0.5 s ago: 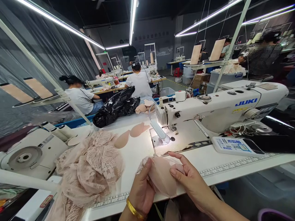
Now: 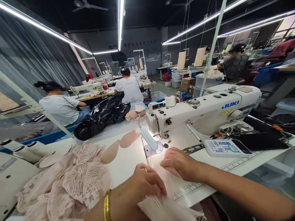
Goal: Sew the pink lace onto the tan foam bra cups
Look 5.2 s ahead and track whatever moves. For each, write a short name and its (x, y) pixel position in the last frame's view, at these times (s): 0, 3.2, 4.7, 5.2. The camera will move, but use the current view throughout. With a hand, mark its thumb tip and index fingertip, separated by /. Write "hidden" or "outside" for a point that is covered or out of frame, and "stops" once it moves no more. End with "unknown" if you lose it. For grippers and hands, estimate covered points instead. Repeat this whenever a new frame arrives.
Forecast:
tan foam bra cup with pink lace: (169, 189) (161, 156) stops
right hand: (166, 168)/(161, 165) (169, 147)/(164, 148) (170, 149)/(162, 150) (170, 149)/(163, 150)

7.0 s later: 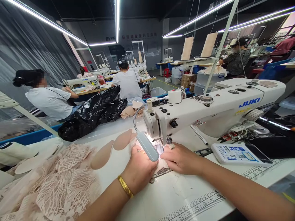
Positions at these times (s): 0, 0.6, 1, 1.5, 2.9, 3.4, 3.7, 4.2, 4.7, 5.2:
tan foam bra cup with pink lace: (156, 156) (143, 152) (143, 143) (143, 143) hidden hidden hidden hidden hidden hidden
pink lace piece: hidden hidden hidden outside outside hidden hidden hidden (131, 174) (131, 162)
tan foam bra cup: (123, 140) (123, 140) (123, 140) (123, 140) (124, 140) (151, 206) outside (141, 194) (145, 165) (147, 161)
left hand: (153, 163)/(155, 168) (150, 176)/(153, 174) outside/(88, 198) outside (122, 140)/(119, 139) (144, 213)/outside (156, 212)/(151, 188) (138, 204)/(129, 209) (142, 180)/(151, 185) (152, 165)/(151, 173)
right hand: (168, 158)/(170, 164) (167, 157)/(167, 162) (166, 161)/(164, 165) (149, 215)/(133, 203) (153, 169)/(157, 175) (162, 179)/(162, 182) (158, 218)/(155, 217) (152, 196)/(143, 190) (157, 166)/(158, 172) (166, 161)/(162, 166)

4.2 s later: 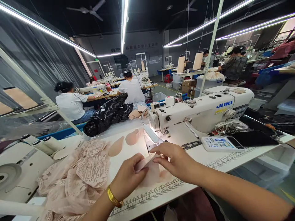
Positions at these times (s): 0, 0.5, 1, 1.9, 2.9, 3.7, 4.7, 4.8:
pink lace piece: (160, 175) (141, 151) (140, 148) (141, 142) (138, 138) (140, 165) (148, 169) (151, 169)
tan foam bra cup: (147, 166) (150, 153) (151, 149) (153, 147) (143, 139) (148, 169) (153, 174) (155, 174)
left hand: (146, 168)/(141, 170) (148, 159)/(154, 163) (155, 151)/(154, 157) (156, 149)/(158, 149) (150, 142)/(152, 145) (137, 175)/(152, 183) (152, 167)/(151, 159) (152, 166)/(150, 160)
right hand: (154, 158)/(150, 155) (158, 152)/(160, 157) (166, 149)/(163, 152) (167, 147)/(164, 151) (166, 146)/(163, 150) (152, 167)/(149, 156) (159, 164)/(158, 154) (160, 162)/(160, 156)

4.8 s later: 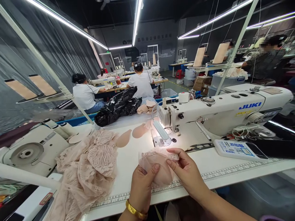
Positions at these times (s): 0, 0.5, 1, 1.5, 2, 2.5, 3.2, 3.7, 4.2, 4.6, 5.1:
pink lace piece: (158, 165) (162, 166) (162, 166) (165, 181) (157, 183) (160, 186) (161, 186) (161, 185) (167, 173) (156, 174) (159, 170)
tan foam bra cup: (161, 170) (163, 172) (165, 173) (167, 185) (152, 170) (156, 172) (157, 171) (156, 172) (158, 174) (157, 175) (158, 169)
left hand: (159, 162)/(157, 155) (165, 169)/(166, 159) (160, 162)/(161, 154) (171, 178)/(171, 172) (158, 170)/(158, 169) (161, 172)/(160, 173) (163, 173)/(164, 170) (160, 172)/(162, 166) (166, 179)/(158, 181) (147, 161)/(152, 158) (147, 154)/(149, 153)
right hand: (168, 160)/(167, 153) (169, 151)/(168, 147) (173, 153)/(170, 151) (161, 152)/(151, 156) (174, 196)/(171, 201) (175, 162)/(175, 170) (172, 168)/(169, 168) (185, 145)/(182, 148) (174, 164)/(166, 152) (173, 160)/(167, 152) (166, 168)/(168, 149)

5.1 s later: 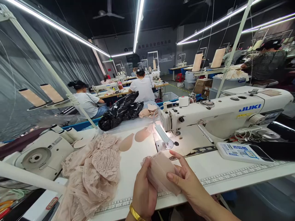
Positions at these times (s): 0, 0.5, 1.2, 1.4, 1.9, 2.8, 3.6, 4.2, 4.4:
pink lace piece: (162, 173) (162, 169) (163, 163) (178, 176) (182, 164) (183, 164) (175, 157) (172, 150) (171, 149)
tan foam bra cup: (161, 173) (163, 169) (164, 163) (172, 163) (173, 153) (173, 154) (171, 150) (168, 145) (168, 145)
left hand: (150, 157)/(152, 157) (156, 156)/(158, 152) (167, 164)/(171, 163) (165, 178)/(170, 180) (165, 166)/(176, 169) (165, 165)/(175, 168) (157, 156)/(161, 156) (160, 150)/(164, 151) (158, 152)/(163, 152)
right hand: (169, 171)/(171, 152) (171, 165)/(171, 152) (175, 172)/(169, 149) (171, 150)/(171, 156) (177, 146)/(173, 152) (179, 146)/(176, 149) (181, 148)/(181, 152) (180, 142)/(179, 146) (178, 143)/(177, 147)

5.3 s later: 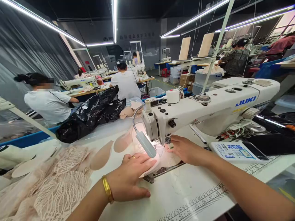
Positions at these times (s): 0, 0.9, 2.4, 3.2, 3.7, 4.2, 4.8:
pink lace piece: (159, 157) (158, 157) (157, 158) (154, 157) (155, 155) (136, 142) (122, 159)
tan foam bra cup: (151, 158) (151, 158) (151, 159) (152, 157) (152, 155) (135, 142) (126, 159)
left hand: (149, 192)/(157, 166) (145, 163)/(152, 163) (145, 164)/(153, 162) (150, 166)/(154, 170) (152, 162)/(154, 169) (131, 141)/(137, 134) (145, 156)/(146, 164)
right hand: (167, 148)/(169, 153) (164, 152)/(162, 157) (166, 148)/(170, 155) (166, 161)/(167, 168) (167, 158)/(166, 165) (166, 153)/(164, 159) (167, 153)/(166, 158)

